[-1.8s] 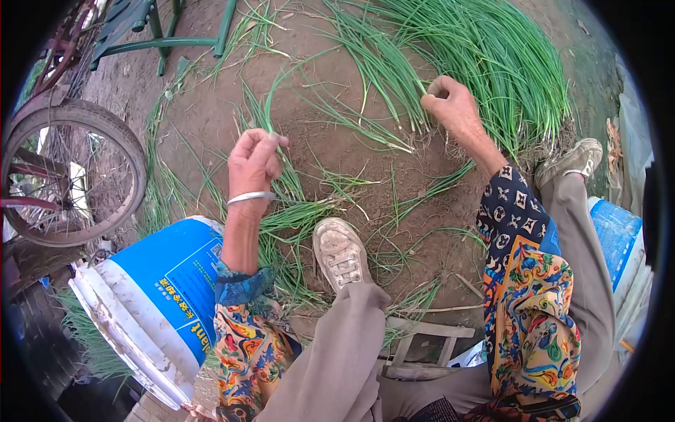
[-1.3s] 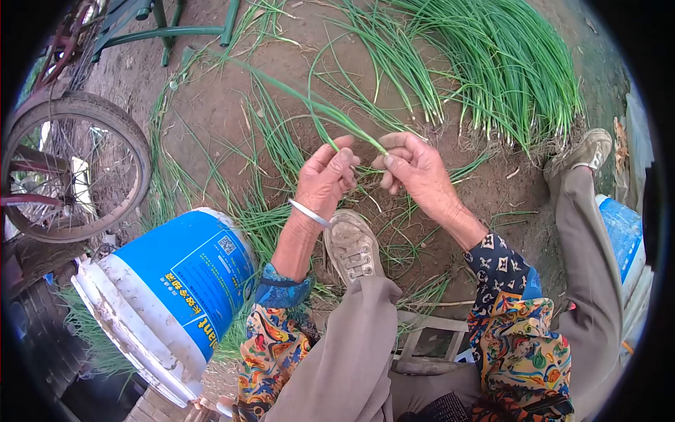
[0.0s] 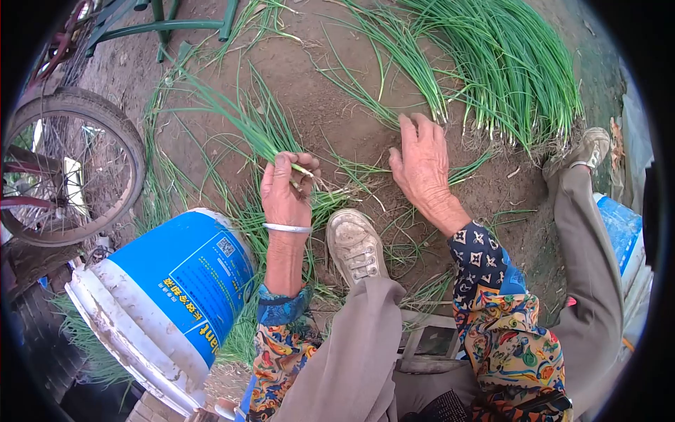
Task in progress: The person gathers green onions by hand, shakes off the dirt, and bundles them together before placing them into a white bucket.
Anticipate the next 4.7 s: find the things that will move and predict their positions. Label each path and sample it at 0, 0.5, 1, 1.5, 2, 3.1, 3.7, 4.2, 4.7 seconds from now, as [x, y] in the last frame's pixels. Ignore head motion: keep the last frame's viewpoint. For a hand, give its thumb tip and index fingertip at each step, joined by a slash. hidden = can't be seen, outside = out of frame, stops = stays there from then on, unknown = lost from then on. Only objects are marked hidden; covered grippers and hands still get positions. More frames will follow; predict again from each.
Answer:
bundle of green onions: [256, 135] [276, 132] [340, 140] [319, 138] [315, 144] [317, 144] [320, 140] [324, 143] [296, 137]
left hand: [282, 152]/[295, 156] [293, 159]/[307, 161] [369, 171]/[371, 169] [350, 167]/[356, 167] [347, 168]/[345, 168] [345, 167]/[346, 166] [344, 169]/[351, 171] [353, 173]/[355, 168] [323, 164]/[329, 165]
right hand: [394, 155]/[397, 130] [435, 116]/[444, 112] [389, 177]/[394, 177] [418, 141]/[427, 138] [411, 152]/[412, 149] [388, 143]/[386, 128] [429, 98]/[435, 98] [417, 123]/[414, 125] [388, 114]/[395, 107]

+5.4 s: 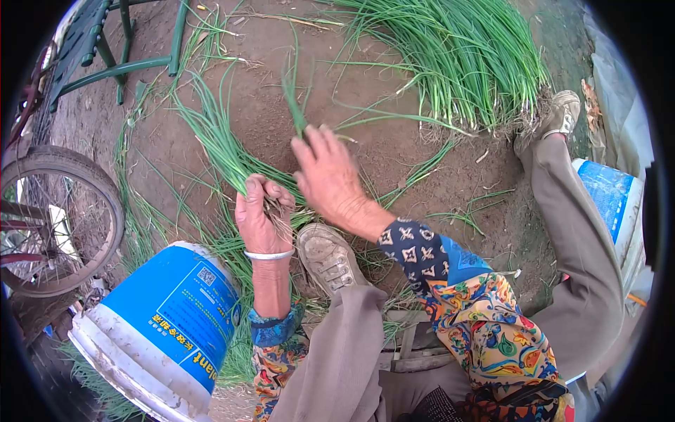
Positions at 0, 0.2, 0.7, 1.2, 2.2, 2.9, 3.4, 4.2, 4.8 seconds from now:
bundle of green onions: [227, 156] [220, 157] [239, 164] [274, 146] [225, 194] [269, 174] [285, 167] [245, 191] [250, 189]
small handful of green onions: hidden hidden hidden hidden [327, 111] [303, 148] stops
left hand: [247, 181]/[259, 180] [237, 183]/[249, 183] [271, 188]/[279, 186] [313, 183]/[314, 181] [252, 224]/[261, 223] [305, 193]/[302, 196] [315, 194]/[309, 195] [266, 212]/[274, 214] [284, 199]/[289, 200]
right hand: [305, 173]/[304, 140] [307, 227]/[297, 207] [393, 150]/[402, 144] [439, 137]/[454, 127] [350, 172]/[358, 152] [346, 152]/[353, 142] [378, 143]/[379, 142] [328, 225]/[330, 215] [332, 195]/[340, 188]

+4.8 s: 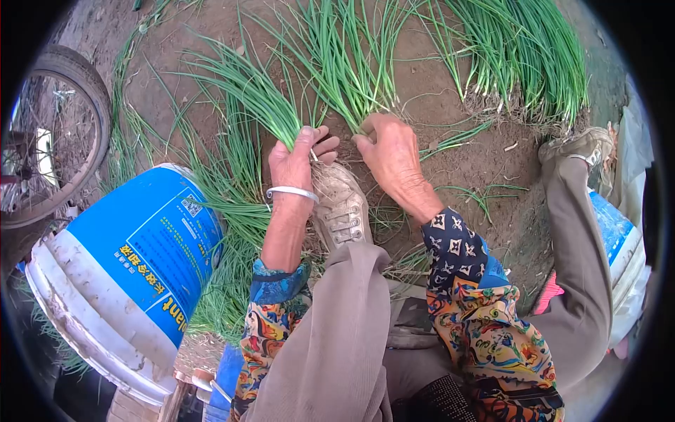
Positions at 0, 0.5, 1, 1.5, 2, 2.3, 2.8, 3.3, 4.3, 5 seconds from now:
bundle of green onions: [270, 108] [275, 110] [276, 109] [254, 111] [259, 109] [284, 107] [285, 105] [307, 100] [300, 102] [311, 104]
small handful of green onions: [350, 74] [347, 75] [366, 62] [400, 49] stops
left hand: [309, 126]/[312, 130] [313, 130]/[316, 127] [301, 129]/[304, 127] [274, 127]/[289, 126] [279, 128]/[293, 128] [311, 129]/[311, 125] [315, 130]/[317, 129] [344, 121]/[344, 117] [337, 124]/[338, 124] [345, 127]/[344, 123]
right hand: [363, 136]/[373, 131] [355, 143]/[363, 133] [390, 123]/[386, 104] [358, 122]/[371, 117] [317, 143]/[316, 151] [324, 151]/[334, 147] [421, 85]/[430, 80] [391, 112]/[395, 104] [420, 90]/[428, 87] [364, 139]/[370, 118]

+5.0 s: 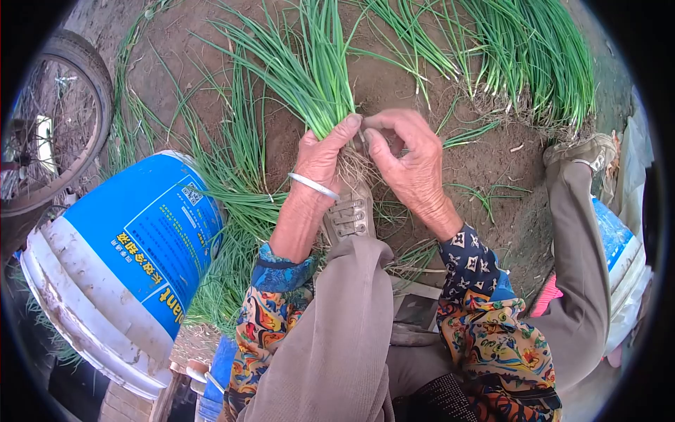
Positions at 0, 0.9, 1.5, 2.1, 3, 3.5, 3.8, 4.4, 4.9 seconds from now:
bundle of green onions: [322, 93] [286, 101] [297, 102] [301, 103] [298, 99] [298, 98] [329, 95] [224, 79] [295, 107]
small handful of green onions: [422, 44] [419, 38] [436, 60] [399, 58] [392, 52] [392, 52] hidden hidden hidden
left hand: [355, 118]/[354, 114] [340, 105]/[348, 108] [352, 116]/[355, 111] [355, 119]/[355, 114] [353, 116]/[354, 115] [351, 117]/[346, 112] [376, 119]/[368, 108] [309, 87]/[318, 71] [355, 131]/[358, 136]
right hand: [375, 131]/[381, 110] [446, 73]/[451, 68] [432, 95]/[427, 94] [388, 94]/[402, 104] [437, 85]/[441, 80] [467, 82]/[478, 80] [400, 110]/[403, 106] [312, 165]/[305, 133] [574, 91]/[597, 95]

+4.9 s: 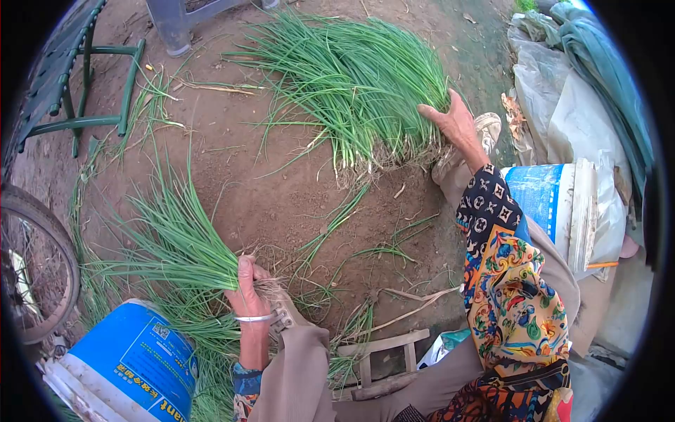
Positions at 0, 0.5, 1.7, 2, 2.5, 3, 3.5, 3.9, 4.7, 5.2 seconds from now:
bundle of green onions: [200, 256] [206, 257] [144, 338] [132, 314] [179, 197] [164, 221] [170, 221] [173, 221] [177, 221] [201, 222]
large handful of green onions: [430, 93] [441, 98] [287, 62] [277, 139] [264, 132] [243, 147] stops
left hand: [245, 259]/[251, 260] [259, 264]/[266, 270] [212, 361]/[214, 349] [192, 321]/[189, 306] [216, 209]/[216, 219] [195, 228]/[199, 239] [201, 225]/[204, 235] [202, 225]/[206, 235] [208, 227]/[212, 236] [237, 237]/[239, 233]
right hand: [421, 109]/[449, 91] [436, 125]/[436, 126] [351, 169]/[365, 102] [362, 112]/[365, 95] [306, 148]/[307, 132] [274, 214]/[274, 205] [275, 179]/[277, 176] [273, 190]/[278, 183] [265, 206]/[272, 195] [246, 246]/[245, 234]

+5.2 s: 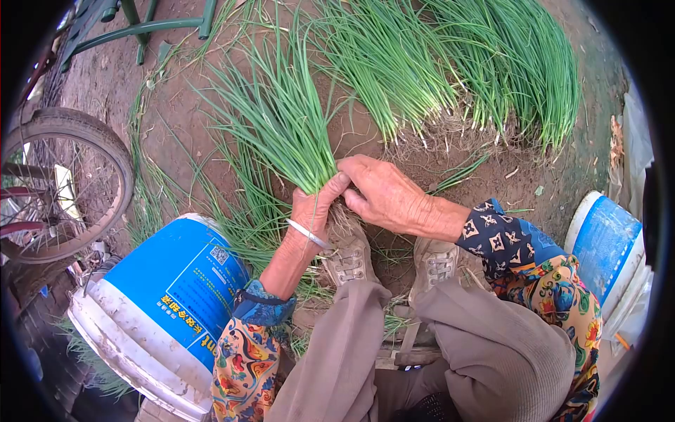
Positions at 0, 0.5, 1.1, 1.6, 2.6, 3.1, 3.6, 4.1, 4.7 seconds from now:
bundle of green onions: [301, 146] [270, 152] [281, 148] [286, 148] [287, 150] [295, 150] [302, 146] stops
left hand: [344, 173]/[342, 167] [307, 168]/[312, 165] [322, 168]/[323, 168] [324, 167]/[326, 169] [327, 170]/[323, 171] [341, 172]/[336, 170] [336, 165]/[342, 165] stops
right hand: [352, 186]/[354, 172] [401, 124]/[408, 121] [392, 132]/[405, 127] [390, 133]/[400, 127] [385, 142]/[384, 140] [376, 151]/[380, 149] [361, 189]/[357, 167] [395, 114]/[400, 115] [354, 185]/[359, 168]

